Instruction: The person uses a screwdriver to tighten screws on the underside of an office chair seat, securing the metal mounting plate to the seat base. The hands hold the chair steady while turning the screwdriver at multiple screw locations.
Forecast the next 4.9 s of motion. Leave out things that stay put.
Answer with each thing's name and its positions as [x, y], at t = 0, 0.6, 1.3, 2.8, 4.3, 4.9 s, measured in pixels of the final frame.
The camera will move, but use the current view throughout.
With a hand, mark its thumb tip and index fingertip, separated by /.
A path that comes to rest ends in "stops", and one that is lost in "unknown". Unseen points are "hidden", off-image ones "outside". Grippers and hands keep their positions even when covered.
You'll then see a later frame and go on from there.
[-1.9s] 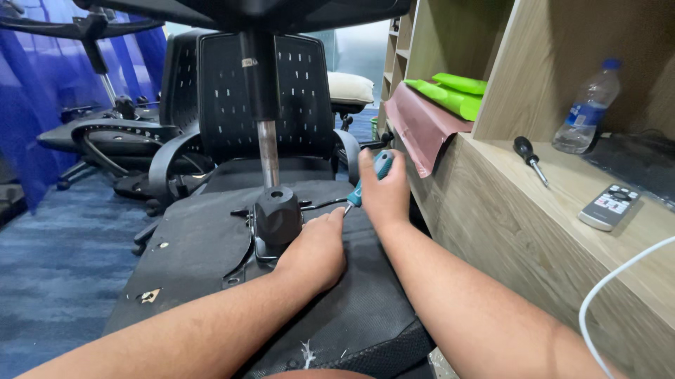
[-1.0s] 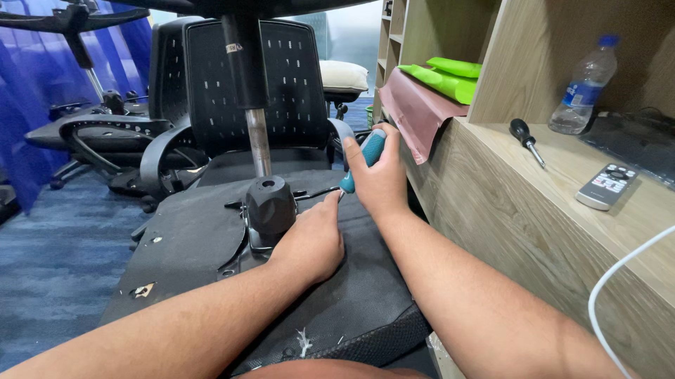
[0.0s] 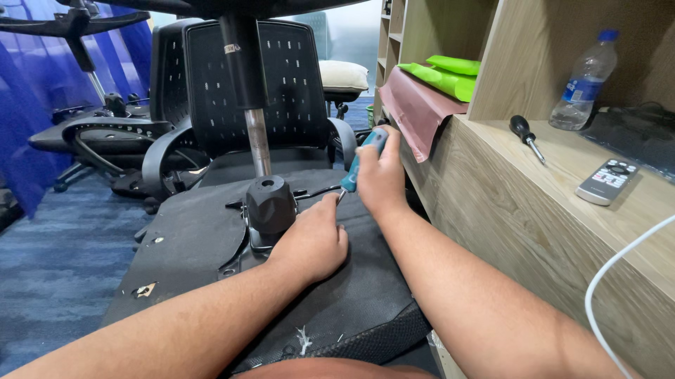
left hand: [338, 227]/[333, 199] [334, 229]/[333, 205] [326, 234]/[331, 209] stops
right hand: [364, 144]/[377, 123] [368, 146]/[375, 129] [364, 147]/[380, 125] [372, 144]/[375, 140] [357, 150]/[379, 128] [378, 147]/[380, 132]

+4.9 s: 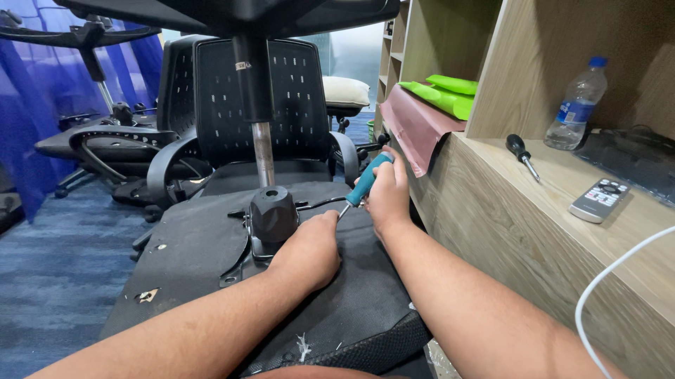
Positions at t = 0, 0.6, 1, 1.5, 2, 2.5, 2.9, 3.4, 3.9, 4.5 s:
teal-handled screwdriver: [363, 186] [362, 183] [359, 184] [361, 185] [362, 184] [373, 182] [396, 160] stops
left hand: [329, 249]/[331, 225] [327, 246]/[331, 227] [327, 247]/[327, 226] [325, 246]/[329, 227] [326, 248]/[330, 226] [334, 239]/[330, 204] [347, 256]/[342, 246] [349, 257]/[345, 252] stops
right hand: [379, 161]/[381, 146] [368, 158]/[383, 148] [372, 158]/[377, 145] [374, 158]/[383, 152] [362, 163]/[381, 149] [380, 156]/[407, 145] [400, 145]/[438, 134] [383, 149]/[410, 126] [383, 152]/[408, 131] [382, 153]/[407, 132]

